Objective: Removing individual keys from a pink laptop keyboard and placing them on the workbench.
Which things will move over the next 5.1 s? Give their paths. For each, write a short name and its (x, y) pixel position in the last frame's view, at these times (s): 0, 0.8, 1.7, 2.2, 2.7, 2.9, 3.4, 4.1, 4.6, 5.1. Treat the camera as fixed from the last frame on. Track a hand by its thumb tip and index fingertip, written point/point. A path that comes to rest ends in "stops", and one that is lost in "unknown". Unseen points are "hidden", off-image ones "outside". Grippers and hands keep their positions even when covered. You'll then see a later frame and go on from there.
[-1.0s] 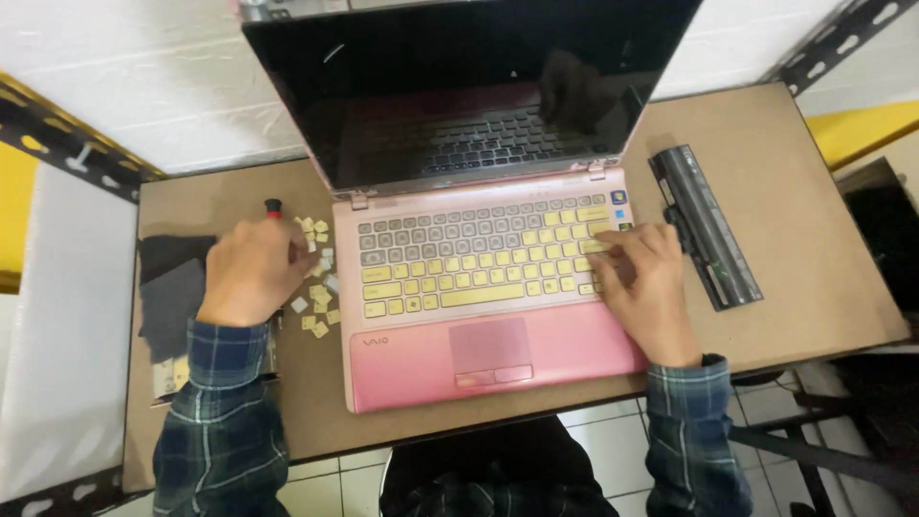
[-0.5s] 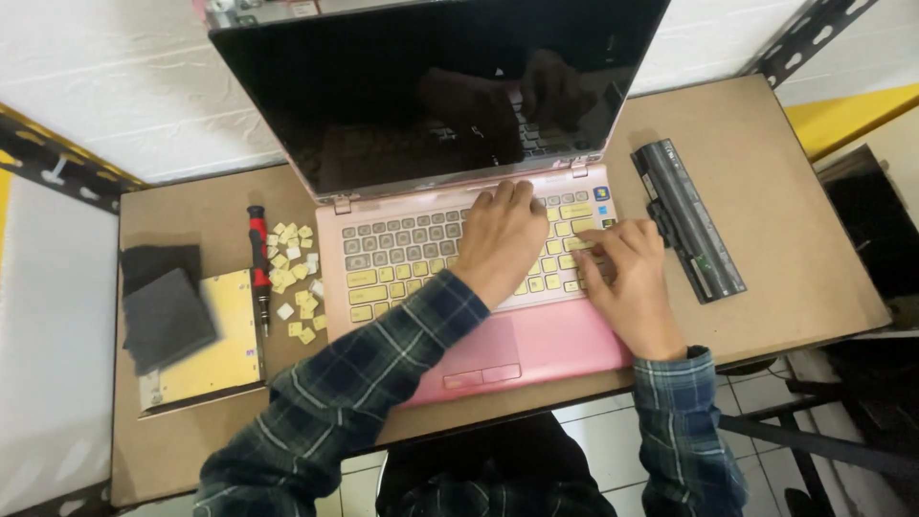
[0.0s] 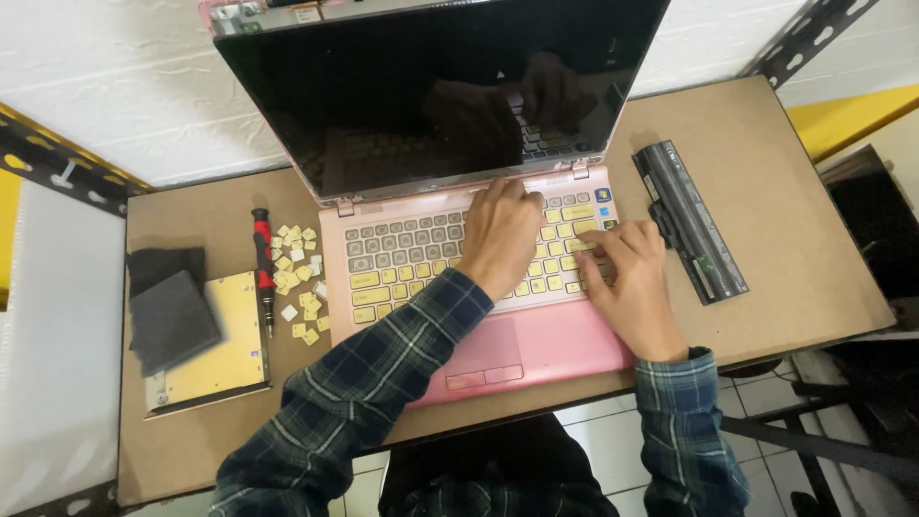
small pale yellow keycap: hidden hidden hidden hidden hidden hidden hidden hidden (533, 222) (480, 266)
left hand: (538, 223)/(533, 211) (532, 221)/(544, 177) (526, 222)/(529, 182) (522, 228)/(534, 181) (539, 223)/(534, 185) (527, 209)/(534, 160) (420, 236)/(417, 205) (433, 243)/(433, 229) (446, 252)/(446, 245) (477, 271)/(478, 254)
right hand: (581, 255)/(581, 241) (589, 222)/(594, 177) (560, 213)/(556, 169) (554, 219)/(550, 179) (553, 226)/(549, 185) (546, 222)/(545, 170) (546, 223)/(528, 171) (534, 228)/(525, 177) (540, 210)/(544, 169) (492, 255)/(498, 198)

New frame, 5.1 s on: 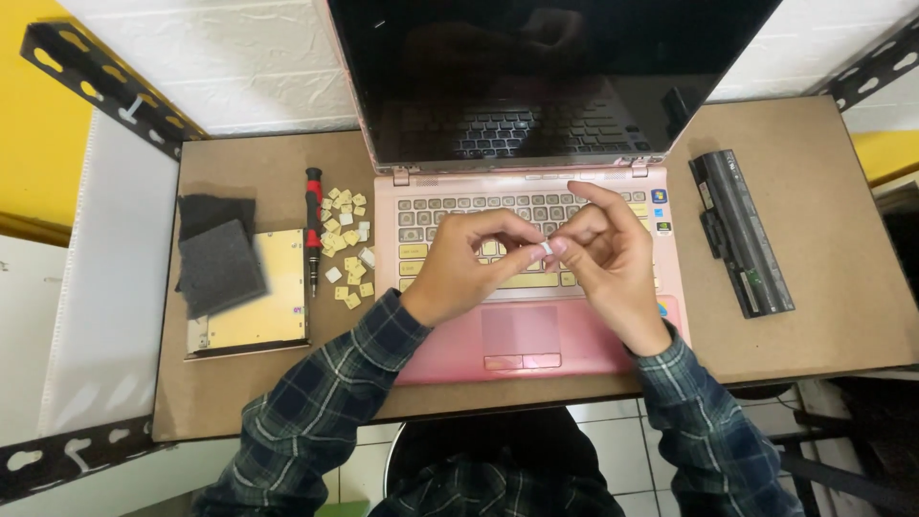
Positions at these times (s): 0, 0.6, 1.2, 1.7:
small pale yellow keycap: (546, 250) (547, 249) (402, 219) (350, 239)
left hand: (545, 253)/(549, 236) (539, 259)/(549, 216) (400, 216)/(381, 223) (344, 253)/(349, 253)
right hand: (556, 241)/(570, 184) (554, 250)/(578, 184) (660, 223)/(672, 193) (655, 217)/(653, 214)

